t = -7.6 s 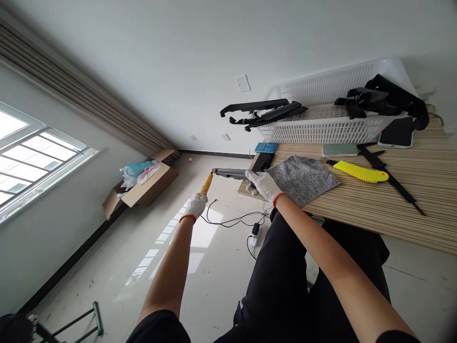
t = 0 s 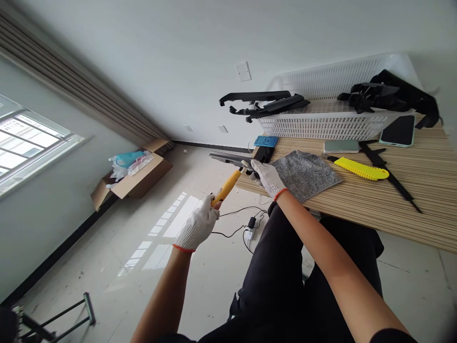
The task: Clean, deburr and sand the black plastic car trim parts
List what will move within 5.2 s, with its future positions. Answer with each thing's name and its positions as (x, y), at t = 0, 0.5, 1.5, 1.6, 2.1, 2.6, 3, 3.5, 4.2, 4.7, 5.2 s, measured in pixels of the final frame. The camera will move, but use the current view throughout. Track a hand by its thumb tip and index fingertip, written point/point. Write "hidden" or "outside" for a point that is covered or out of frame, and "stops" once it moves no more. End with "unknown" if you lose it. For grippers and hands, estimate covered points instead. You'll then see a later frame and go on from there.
yellow rotary tool: (226, 189) (213, 185) (219, 182) (221, 183) (216, 183) (216, 183) (215, 183) (225, 136) (293, 128) (286, 129) (273, 132)
long black plastic trim part: (236, 160) (234, 160) (235, 158) (235, 158) (235, 158) (235, 159) (236, 159) (238, 160) (247, 167) (257, 162) (290, 163)
left hand: (217, 204)/(217, 206) (208, 201)/(207, 203) (215, 197)/(215, 204) (216, 197)/(215, 204) (213, 197)/(212, 200) (213, 197)/(212, 200) (212, 195)/(211, 202) (213, 158)/(205, 151) (258, 138)/(259, 132) (258, 139)/(256, 132) unknown

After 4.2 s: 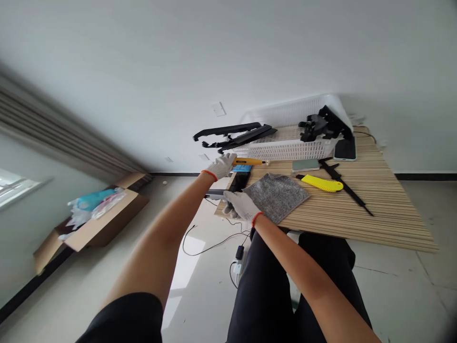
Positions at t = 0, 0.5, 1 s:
yellow rotary tool: (246, 161) (248, 159) (234, 164)
long black plastic trim part: (223, 194) (231, 189) (252, 189)
right hand: (223, 192)/(223, 202) (225, 191)/(227, 198) (291, 191)/(287, 205)

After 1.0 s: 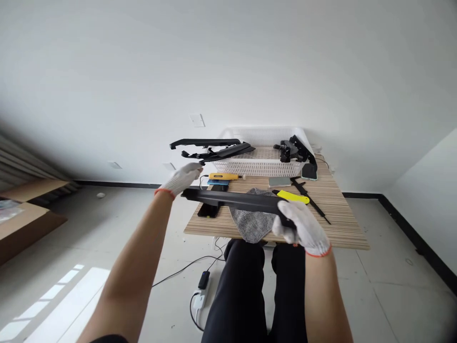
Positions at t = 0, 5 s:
long black plastic trim part: (239, 201) (278, 226)
gray cleaning cloth: (253, 220) (269, 208)
right hand: (275, 202)/(270, 215) (277, 195)/(276, 188)

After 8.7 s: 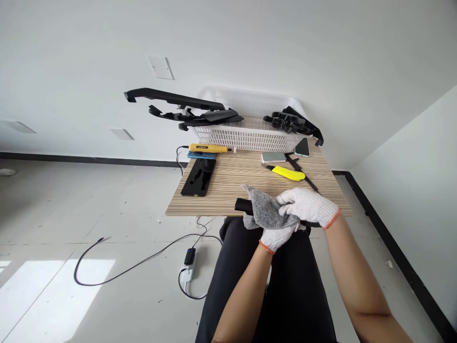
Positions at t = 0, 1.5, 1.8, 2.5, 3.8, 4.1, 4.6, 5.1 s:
long black plastic trim part: hidden (261, 203) (281, 215) (304, 228) (275, 211) (288, 204) (278, 202) (279, 202)
gray cleaning cloth: (266, 210) (265, 219) (264, 216) (268, 214) (293, 206) (264, 196) (272, 195) (279, 197)
right hand: (280, 211)/(268, 204) (271, 215)/(267, 195) (271, 215)/(268, 196) (280, 211)/(269, 195) (289, 218)/(291, 199) (251, 228)/(244, 207) (254, 217)/(255, 203) (263, 217)/(267, 199)

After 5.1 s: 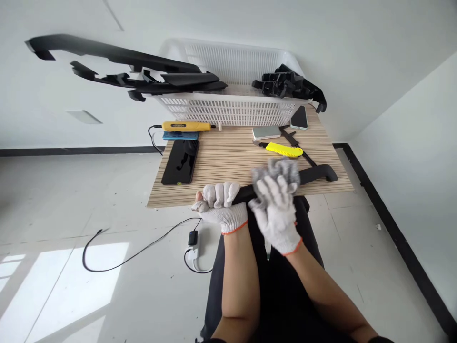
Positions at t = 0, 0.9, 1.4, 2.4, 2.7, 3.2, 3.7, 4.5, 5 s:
long black plastic trim part: (275, 184) (267, 185) (264, 186) (263, 186) (271, 185) (268, 189) (261, 191) (270, 194) (270, 193)
gray cleaning cloth: (276, 178) (298, 172) (292, 174) (288, 176) (270, 175) (307, 167) (282, 172) (303, 178) (314, 167)
left hand: (197, 193)/(212, 207) (199, 188)/(209, 204) (197, 190)/(207, 204) (196, 190)/(208, 204) (200, 190)/(210, 205) (195, 194)/(205, 206) (191, 190)/(203, 205) (202, 184)/(209, 201) (195, 185)/(208, 201)
right hand: (258, 201)/(262, 181) (281, 190)/(281, 184) (286, 186)/(278, 184) (286, 186)/(274, 183) (243, 202)/(238, 185) (306, 176)/(302, 171) (271, 189)/(265, 186) (291, 191)/(290, 184) (314, 173)/(307, 170)

